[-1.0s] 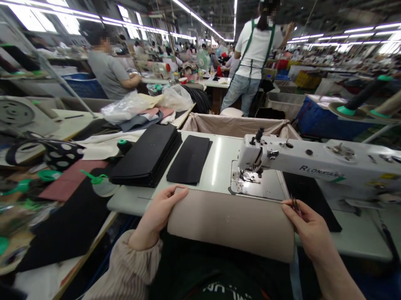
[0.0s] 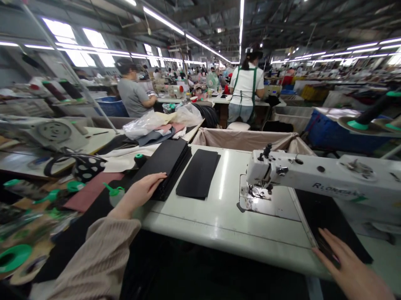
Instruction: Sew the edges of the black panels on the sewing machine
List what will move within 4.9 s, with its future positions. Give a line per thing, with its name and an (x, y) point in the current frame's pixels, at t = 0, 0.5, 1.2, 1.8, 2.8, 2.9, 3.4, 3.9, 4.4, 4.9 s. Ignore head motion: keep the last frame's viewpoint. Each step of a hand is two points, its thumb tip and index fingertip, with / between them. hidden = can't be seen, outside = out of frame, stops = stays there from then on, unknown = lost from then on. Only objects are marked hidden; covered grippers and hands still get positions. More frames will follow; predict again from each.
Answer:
black panel with beige backing: (329, 223) (327, 220) (229, 244) (235, 232) (238, 229) (238, 229) (237, 227) (235, 218) (235, 203) (236, 189)
small thread snips: (327, 251) hidden hidden (254, 208) stops
left hand: (162, 181)/(167, 176) (219, 202)/(226, 194) (235, 227)/(241, 215) (249, 212)/(252, 198) (249, 212)/(253, 197) (250, 213)/(253, 198) (250, 211)/(253, 197) (248, 209)/(252, 200) stops
right hand: (331, 257)/(315, 245) (311, 257)/(299, 247) (250, 203)/(245, 188) (259, 210)/(252, 197) stops

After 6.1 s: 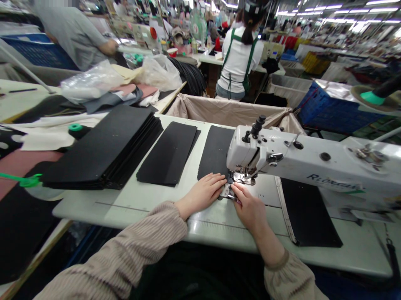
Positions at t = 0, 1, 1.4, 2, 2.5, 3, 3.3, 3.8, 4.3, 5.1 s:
black panel with beige backing: (216, 152) (217, 148) (218, 148) (182, 196) (199, 216) (200, 217) (200, 218) (201, 214) (196, 248) (80, 89)
small thread snips: (233, 197) (232, 198) (235, 198) (242, 197) (279, 242) (268, 254) (258, 248) (268, 249) (280, 231) (281, 222)
left hand: (222, 190)/(229, 182) (219, 185)/(230, 175) (220, 183)/(229, 174) (205, 222)/(199, 203) (211, 246)/(222, 228) (253, 245)/(253, 246) (254, 246)/(252, 248) (193, 260)/(201, 242) (127, 222)/(134, 211) outside
right hand: (238, 199)/(231, 185) (237, 199)/(232, 185) (237, 198)/(232, 185) (241, 198)/(236, 188) (271, 236)/(264, 224) (267, 260)/(266, 259) (259, 254)/(261, 260) (258, 251)/(260, 234) (267, 233)/(262, 227) (270, 224)/(265, 212)

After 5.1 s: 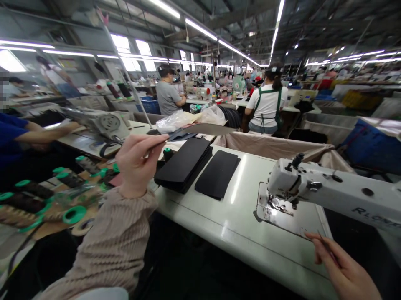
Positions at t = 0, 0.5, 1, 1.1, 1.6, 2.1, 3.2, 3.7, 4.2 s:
black panel with beige backing: (191, 132) (188, 159) (184, 160) stops
black panel with beige backing: (360, 246) (360, 246) (280, 257) (264, 257) (234, 249) (243, 247) (245, 242) (246, 233) (245, 216)
small thread snips: (328, 249) outside (275, 299) (272, 287) (273, 219) stops
left hand: (162, 147)/(162, 136) (188, 185)/(191, 173) (286, 256)/(301, 245) (286, 272)/(301, 254) (252, 225)/(257, 218) (266, 220)/(271, 205) (267, 221)/(272, 206) (265, 217)/(272, 212) (264, 216)/(271, 211)
right hand: (315, 247)/(309, 238) outside/(362, 280) outside (266, 285)/(257, 282) (279, 224)/(270, 208) stops

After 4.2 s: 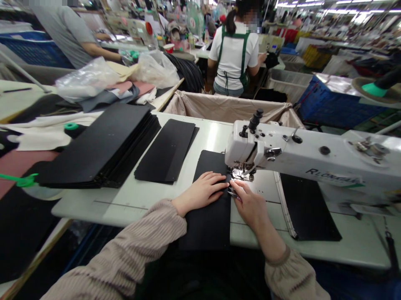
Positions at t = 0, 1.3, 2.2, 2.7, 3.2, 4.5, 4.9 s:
black panel with beige backing: (208, 192) (212, 160) (215, 146) (216, 146) (216, 146) (207, 212) (207, 214)
small thread snips: (232, 193) (233, 194) (235, 195) (235, 195) (236, 194) (282, 249) (265, 253)
left hand: (223, 193)/(230, 186) (221, 190)/(229, 185) (225, 188)/(228, 173) (227, 187)/(228, 172) (225, 186)/(228, 172) (241, 248)/(247, 231) (253, 244)/(251, 244)
right hand: (237, 195)/(231, 181) (237, 195)/(232, 182) (238, 196)/(233, 182) (238, 195)/(233, 183) (237, 196)/(233, 183) (277, 246)/(268, 233) (268, 261)/(266, 260)

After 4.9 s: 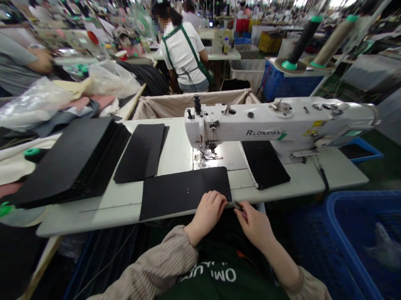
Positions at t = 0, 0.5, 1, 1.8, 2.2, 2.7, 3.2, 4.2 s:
black panel with beige backing: (185, 193) (186, 193) (181, 197) (124, 172) (63, 152) (61, 158) stops
black panel with beige backing: (264, 164) (264, 164) (264, 164) (264, 164) (264, 164) (264, 165) (213, 201) (188, 203)
small thread snips: (237, 206) (237, 202) (236, 196) (238, 175) (250, 181) (264, 186) (201, 242) (206, 172)
left hand: (225, 203)/(225, 204) (221, 212)/(219, 214) (137, 217)/(144, 210) (15, 180)/(31, 176) (45, 178)/(61, 168) (153, 190)/(159, 177) (222, 201)/(230, 185) (199, 178)/(201, 163)
right hand: (238, 210)/(239, 211) (236, 204)/(239, 208) (230, 196)/(225, 194) (229, 180)/(228, 175) unknown

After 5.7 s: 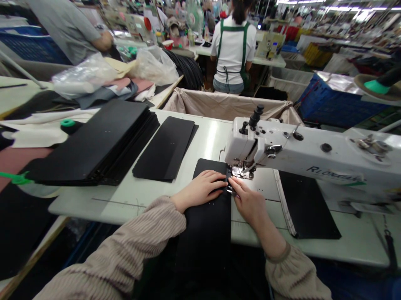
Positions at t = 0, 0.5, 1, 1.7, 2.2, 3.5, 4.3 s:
black panel with beige backing: (207, 207) (207, 188) (209, 172) (211, 158) (213, 147) (214, 145) (201, 226)
small thread snips: (232, 191) (231, 192) (232, 191) (232, 192) (232, 192) (235, 191) (265, 231)
left hand: (222, 192)/(228, 186) (221, 189)/(228, 185) (220, 188)/(228, 184) (219, 186)/(227, 181) (220, 184)/(227, 176) (222, 175)/(222, 160) (214, 240)/(227, 224)
right hand: (237, 194)/(230, 179) (237, 193)/(230, 179) (238, 194)/(230, 179) (238, 194)/(230, 180) (239, 195)/(230, 179) (238, 193)/(232, 181) (264, 233)/(255, 217)

